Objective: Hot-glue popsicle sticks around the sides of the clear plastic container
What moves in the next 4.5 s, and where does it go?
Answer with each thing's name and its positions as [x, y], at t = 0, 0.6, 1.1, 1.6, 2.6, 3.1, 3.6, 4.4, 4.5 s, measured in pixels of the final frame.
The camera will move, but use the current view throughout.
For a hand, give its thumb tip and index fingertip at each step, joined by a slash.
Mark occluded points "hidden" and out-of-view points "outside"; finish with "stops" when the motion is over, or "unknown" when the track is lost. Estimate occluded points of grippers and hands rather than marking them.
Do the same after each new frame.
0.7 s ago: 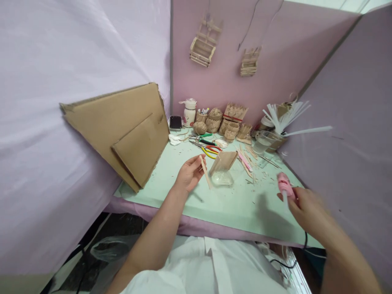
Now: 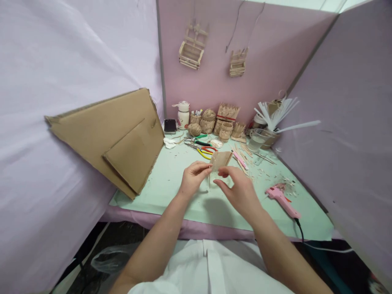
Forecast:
clear plastic container lined with popsicle sticks: [220, 163] [220, 163] [224, 169] [224, 170] [222, 171] stops
wooden popsicle stick: [209, 177] [219, 176] [229, 179] [225, 180] stops
left hand: [214, 171]/[212, 166] [213, 163]/[219, 149] [227, 169]/[227, 167] [226, 167]/[228, 169] [227, 168]/[229, 169] [227, 168]/[229, 169] stops
right hand: [217, 178]/[218, 174] [225, 173]/[222, 173] [239, 176]/[235, 174] [231, 175]/[230, 175] [229, 174]/[228, 175] [229, 172]/[228, 170] stops

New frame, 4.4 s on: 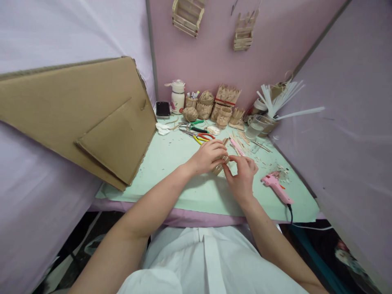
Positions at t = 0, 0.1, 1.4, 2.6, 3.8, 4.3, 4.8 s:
left hand: [227, 160]/[228, 159] [227, 160]/[228, 159] [228, 160]/[229, 159] [228, 161]/[229, 159] [215, 171]/[219, 139] [217, 174]/[221, 141] [219, 174]/[221, 142]
right hand: [225, 162]/[227, 158] [225, 162]/[227, 158] [225, 162]/[227, 157] [225, 163]/[227, 157] [218, 171]/[245, 151] stops

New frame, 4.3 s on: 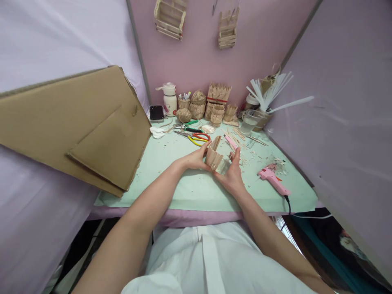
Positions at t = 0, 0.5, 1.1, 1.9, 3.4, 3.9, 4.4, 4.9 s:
right hand: [212, 169]/[239, 147] [212, 169]/[238, 146] [214, 167]/[239, 145] [220, 164]/[221, 158] [220, 162]/[219, 147] [222, 161]/[220, 146] stops

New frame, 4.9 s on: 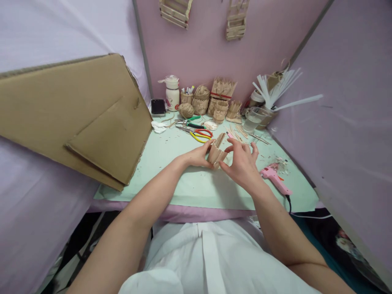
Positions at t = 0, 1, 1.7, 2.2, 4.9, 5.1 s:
left hand: [216, 169]/[219, 139] [216, 168]/[216, 140] [215, 168]/[215, 143] [217, 168]/[217, 142] [219, 163]/[205, 130] [215, 164]/[208, 130]
right hand: [222, 160]/[225, 141] [216, 165]/[241, 143] [224, 155]/[250, 140] [218, 166]/[242, 143] unknown

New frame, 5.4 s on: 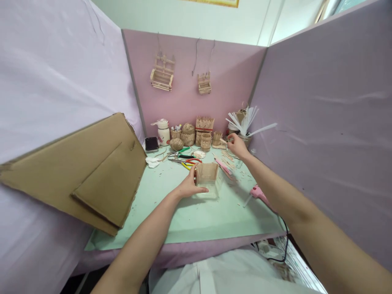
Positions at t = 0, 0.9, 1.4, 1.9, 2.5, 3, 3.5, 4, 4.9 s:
pink hot glue gun: [259, 194] [259, 194] [259, 194] [259, 194] [259, 194] [261, 193] [267, 180] [225, 200] [222, 201]
wooden popsicle stick: [224, 142] [228, 202] [203, 206] [199, 207] [194, 205] [192, 203] [193, 201] [190, 203] [189, 203]
left hand: [209, 192]/[200, 163] [205, 185]/[199, 161] [204, 205]/[204, 205] [196, 205]/[197, 204] [188, 204]/[189, 202] [186, 202]/[186, 200] [183, 201]/[182, 198] [183, 201]/[182, 200] [185, 203]/[186, 201]
right hand: [229, 143]/[227, 141] [231, 194]/[227, 198] [205, 207]/[199, 209] [202, 211]/[200, 214] [255, 186]/[257, 182] [259, 200]/[267, 199] [266, 185]/[255, 186] [228, 202]/[221, 211] [224, 203]/[217, 212]

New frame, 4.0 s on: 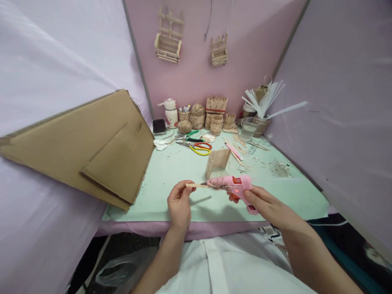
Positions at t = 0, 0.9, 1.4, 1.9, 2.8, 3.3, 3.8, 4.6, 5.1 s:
pink hot glue gun: [236, 185] [233, 187] [233, 186] [236, 184] [239, 183] [239, 182] [275, 182] [279, 182] [279, 182]
wooden popsicle stick: [197, 185] [196, 186] [196, 186] [198, 185] [197, 184] [198, 184] [198, 184] [209, 195] [228, 188]
left hand: [190, 184]/[189, 182] [193, 185]/[193, 183] [192, 185]/[192, 184] [190, 185]/[189, 182] [188, 184]/[186, 182] [188, 184]/[186, 182] [188, 183]/[187, 182] [211, 195]/[215, 192] [206, 165]/[216, 154]
right hand: [240, 188]/[230, 196] [236, 188]/[226, 197] [236, 187]/[228, 199] [238, 187]/[233, 200] [241, 186]/[236, 197] [241, 185]/[236, 195] [276, 187]/[278, 190] [218, 190]/[221, 194] [236, 183]/[236, 188]

